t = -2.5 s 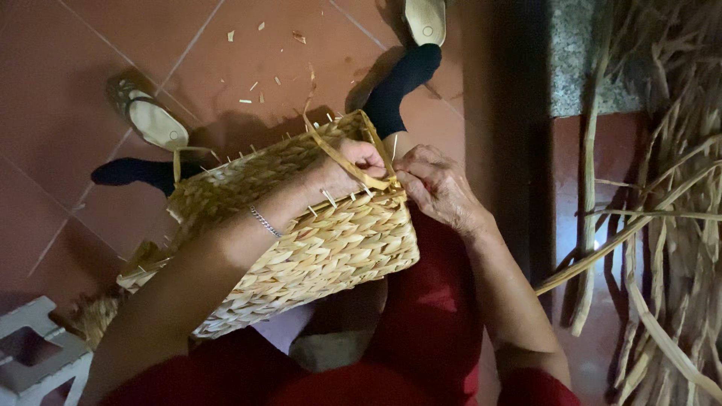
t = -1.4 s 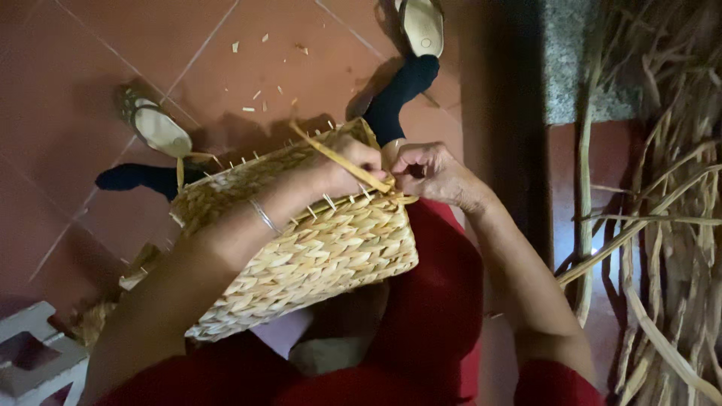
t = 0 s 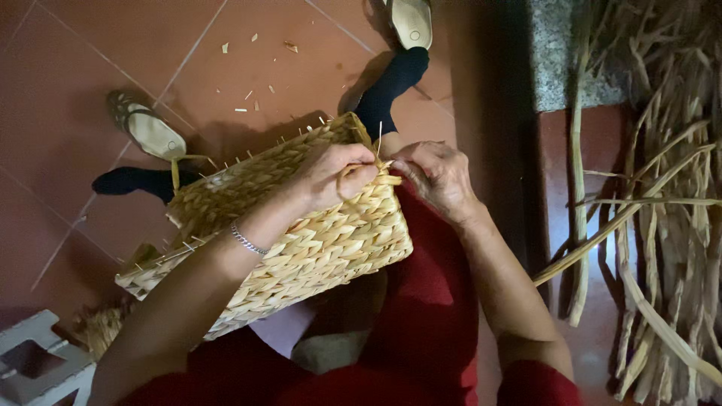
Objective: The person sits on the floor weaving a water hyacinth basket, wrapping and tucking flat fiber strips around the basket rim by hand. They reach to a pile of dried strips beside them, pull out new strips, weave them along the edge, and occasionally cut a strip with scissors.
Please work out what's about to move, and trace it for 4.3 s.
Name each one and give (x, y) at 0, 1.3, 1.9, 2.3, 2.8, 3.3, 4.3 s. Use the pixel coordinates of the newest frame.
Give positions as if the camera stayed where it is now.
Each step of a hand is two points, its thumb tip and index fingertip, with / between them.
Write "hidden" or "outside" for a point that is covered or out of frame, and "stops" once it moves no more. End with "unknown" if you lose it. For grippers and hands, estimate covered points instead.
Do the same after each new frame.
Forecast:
woven water hyacinth basket: (282, 226) (277, 222) (277, 222) (277, 222) (274, 223) (274, 223) (301, 248)
long flat fiber strip: (375, 167) (405, 147) (413, 140) (419, 138) (414, 141) (465, 130) (329, 214)
left hand: (377, 176)/(376, 167) (219, 267)/(224, 258) (269, 269)/(271, 262) (282, 269)/(288, 261) (355, 167)/(361, 134) (363, 159)/(367, 169) (206, 237)/(210, 248)
right hand: (395, 167)/(400, 160) (446, 135)/(436, 119) (447, 117)/(446, 113) (467, 114)/(466, 109) (403, 174)/(400, 155) (384, 136)/(387, 132) (408, 189)/(414, 184)

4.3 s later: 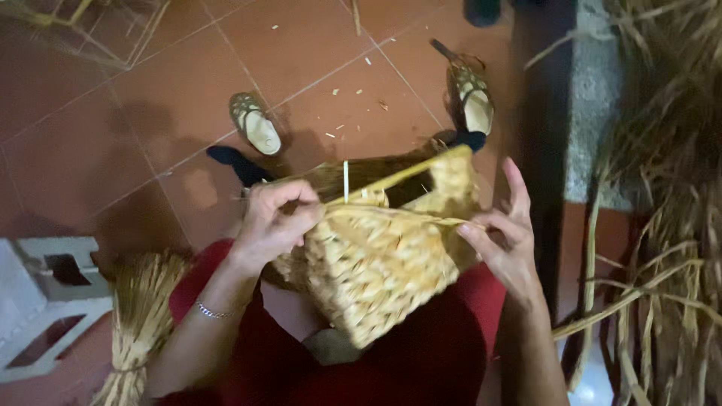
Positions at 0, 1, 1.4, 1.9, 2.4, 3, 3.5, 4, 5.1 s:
woven water hyacinth basket: (378, 242) (348, 270) (346, 276) (354, 272) (349, 273) (355, 271) (347, 277) (356, 276) (360, 269)
long flat fiber strip: (417, 218) (358, 363) outside stops
short flat fiber strip: hidden (312, 323) (317, 332) (316, 330) (320, 330) (346, 288) (351, 302) (364, 296) (341, 284)
left hand: (318, 209)/(314, 219) (294, 273)/(299, 256) (316, 293)/(309, 276) (299, 291)/(295, 288) (318, 266)/(303, 256) (325, 268)/(318, 250) (300, 334)/(312, 313) (316, 313)/(328, 292) (327, 283)/(344, 277)
right hand: (466, 229)/(471, 227) (352, 287)/(351, 281) (344, 277)/(348, 279) (347, 272)/(367, 272) (354, 315)/(348, 298) (383, 295)/(373, 283) (380, 310)/(374, 301) (354, 305)/(360, 293) (332, 303)/(321, 290)

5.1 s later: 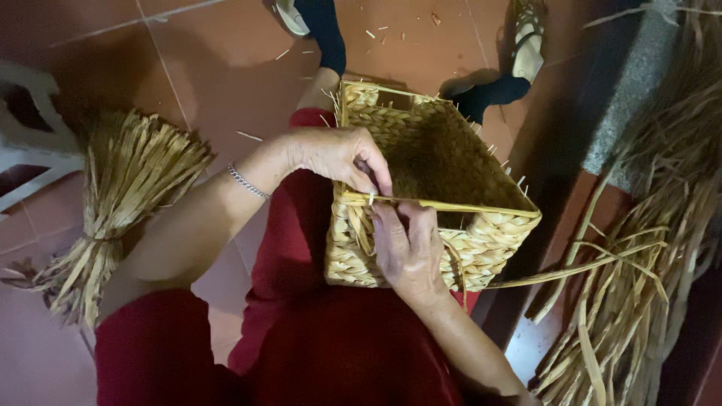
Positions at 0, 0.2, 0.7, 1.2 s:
short flat fiber strip: (384, 200) (381, 196) (384, 180) (398, 180)
left hand: (369, 196)/(385, 194) (368, 193)/(384, 189) (379, 165)/(377, 165) (434, 152)/(431, 153)
right hand: (379, 216)/(381, 200) (375, 217)/(380, 196) (378, 238)/(390, 214) (370, 233)/(372, 221)

